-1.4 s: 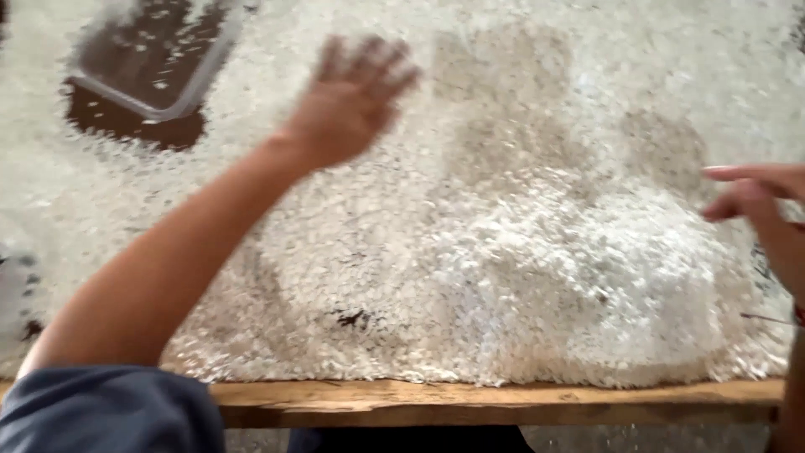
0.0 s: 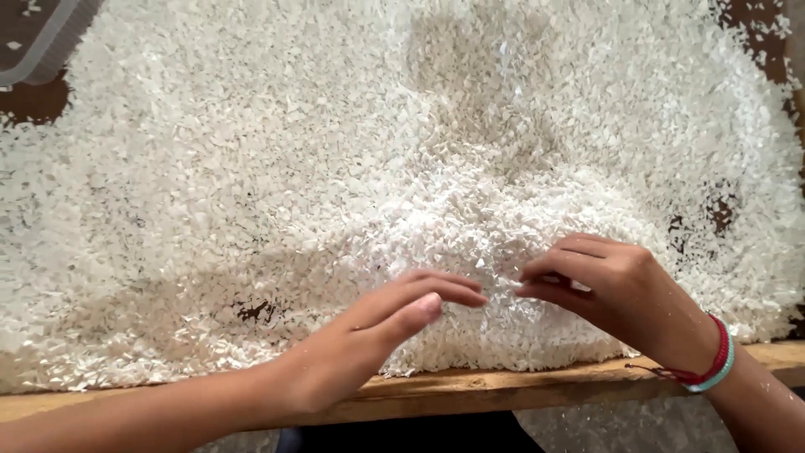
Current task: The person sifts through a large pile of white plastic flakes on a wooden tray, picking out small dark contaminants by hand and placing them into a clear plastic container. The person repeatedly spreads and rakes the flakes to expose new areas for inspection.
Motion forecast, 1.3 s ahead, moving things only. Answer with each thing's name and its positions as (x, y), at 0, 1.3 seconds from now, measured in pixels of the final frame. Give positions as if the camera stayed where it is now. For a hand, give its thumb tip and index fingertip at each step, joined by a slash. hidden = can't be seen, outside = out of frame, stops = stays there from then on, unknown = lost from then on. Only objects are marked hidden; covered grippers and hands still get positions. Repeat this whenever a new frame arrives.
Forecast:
pile of white plastic flakes: (440, 195) (422, 208)
left hand: (439, 301)/(485, 301) (444, 302)/(483, 275)
right hand: (518, 299)/(527, 284) (664, 133)/(645, 128)

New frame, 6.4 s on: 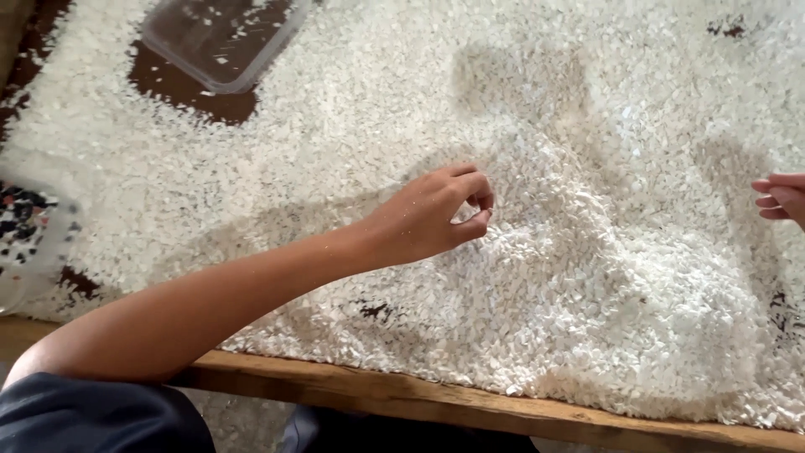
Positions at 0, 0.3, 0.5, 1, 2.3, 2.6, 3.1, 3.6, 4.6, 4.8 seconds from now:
pile of white plastic flakes: (491, 220) (491, 220) (491, 220) (491, 220) (537, 235) (573, 237) (567, 231) (627, 252) (611, 269) (686, 287)
left hand: (489, 218)/(481, 215) (422, 252)/(418, 245) (350, 259)/(355, 263) outside (531, 411)/(587, 430) (647, 427)/(712, 446) (781, 404)/outside (798, 354)/outside (743, 254)/(766, 220) (776, 400)/outside

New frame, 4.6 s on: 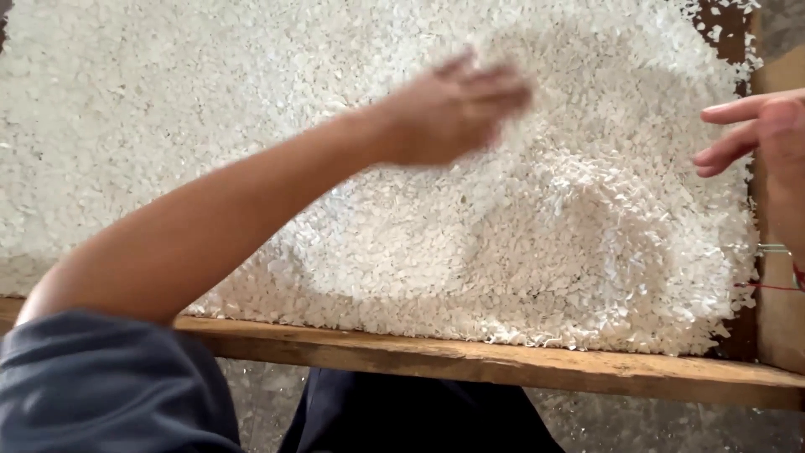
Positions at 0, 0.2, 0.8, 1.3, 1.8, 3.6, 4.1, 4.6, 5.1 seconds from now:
pile of white plastic flakes: (402, 182) (401, 170) (385, 173) (398, 169) outside outside outside (268, 132) (324, 181)
left hand: (507, 145)/(539, 107) (516, 295)/(569, 257) (457, 199)/(500, 156) (431, 250)/(475, 201) (445, 185)/(462, 187) outside outside (318, 322)/(371, 311) (388, 132)/(427, 90)
right hand: (781, 103)/(714, 118) (794, 129)/(730, 134) (698, 142)/(656, 150) (674, 164)/(640, 166) (674, 169)/(640, 176) unknown

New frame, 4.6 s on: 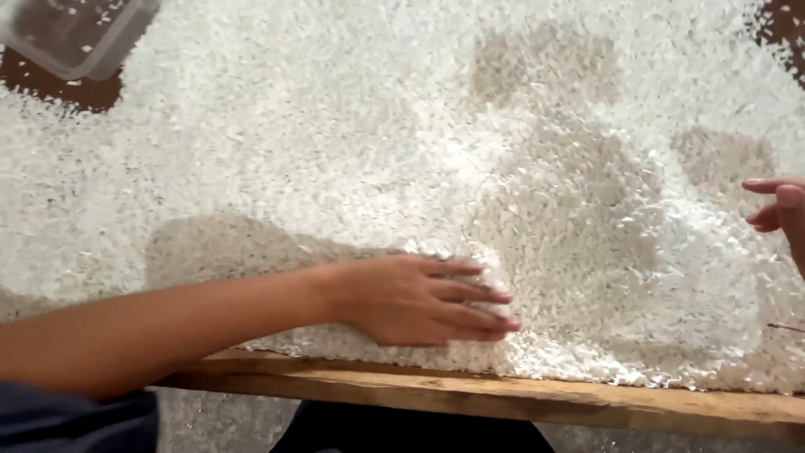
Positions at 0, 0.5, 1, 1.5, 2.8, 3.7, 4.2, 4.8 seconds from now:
pile of white plastic flakes: (465, 189) (491, 226) (370, 235) (311, 199) (117, 219) stops
left hand: (449, 353)/(505, 343) (515, 172)/(550, 131) (253, 152)/(271, 144) (260, 180)/(284, 176) (274, 199)/(306, 202) (196, 173)/(197, 180) outside outside
right hand: (788, 188)/(752, 187) (763, 197)/(727, 196) (407, 307)/(351, 298) (425, 169)/(389, 126) (410, 209)/(409, 200) (361, 235)/(369, 209) (382, 213)/(383, 174) (391, 218)/(372, 176)

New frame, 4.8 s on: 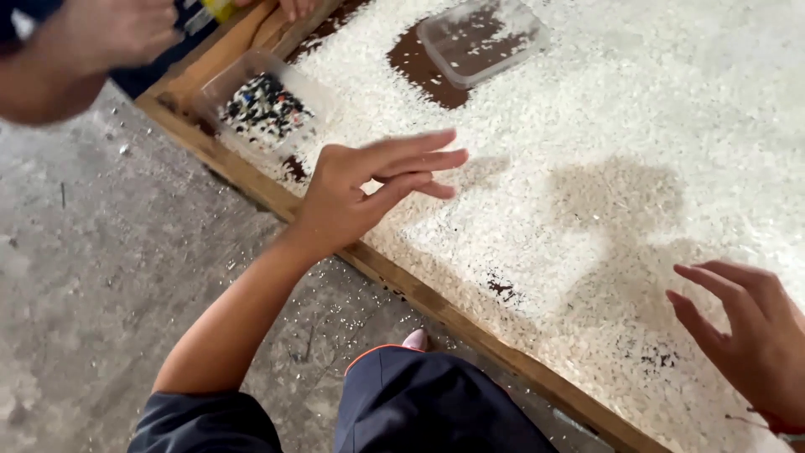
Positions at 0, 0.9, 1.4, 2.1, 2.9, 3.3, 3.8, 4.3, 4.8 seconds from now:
pile of white plastic flakes: (604, 208) (604, 208) (657, 243) (608, 243) (603, 260) stops
handful of white plastic flakes: hidden hidden hidden hidden (597, 223) (611, 223) (623, 306) (641, 324) (629, 326)
left hand: (428, 176)/(448, 140) (356, 73)/(364, 44) (629, 194)/(625, 198) (611, 150)/(621, 159) (601, 161)/(613, 175) (587, 140)/(604, 156) (609, 178)/(623, 198) (647, 304)/(658, 291) (629, 289)/(653, 279)
right hand: (671, 304)/(682, 263) (692, 297)/(685, 279) (550, 383)/(520, 323) (601, 211)/(599, 186) (567, 229)/(564, 211) (608, 237)/(595, 191) (630, 303)/(603, 279) (612, 319)/(591, 282) (605, 326)/(592, 279)

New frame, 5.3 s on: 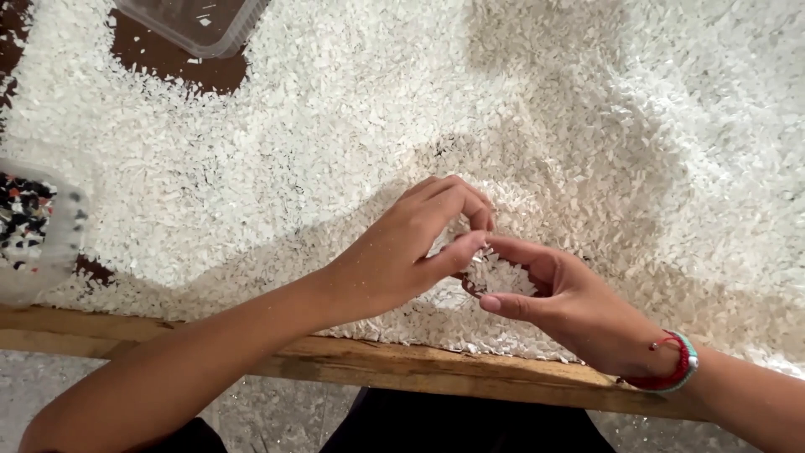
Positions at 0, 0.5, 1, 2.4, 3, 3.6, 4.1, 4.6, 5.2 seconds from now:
pile of white plastic flakes: (478, 176) (478, 176) (478, 176) (478, 176) (595, 175) (599, 192) (628, 197) (610, 192) (637, 199)
left hand: (484, 234)/(481, 243) (499, 267)/(498, 260) (456, 207)/(462, 200) (325, 256)/(335, 240) (760, 365)/outside outside (797, 382)/outside outside outside
right hand: (481, 303)/(465, 239) (475, 301)/(448, 261) (508, 250)/(478, 234) outside outside outside outside outside outside

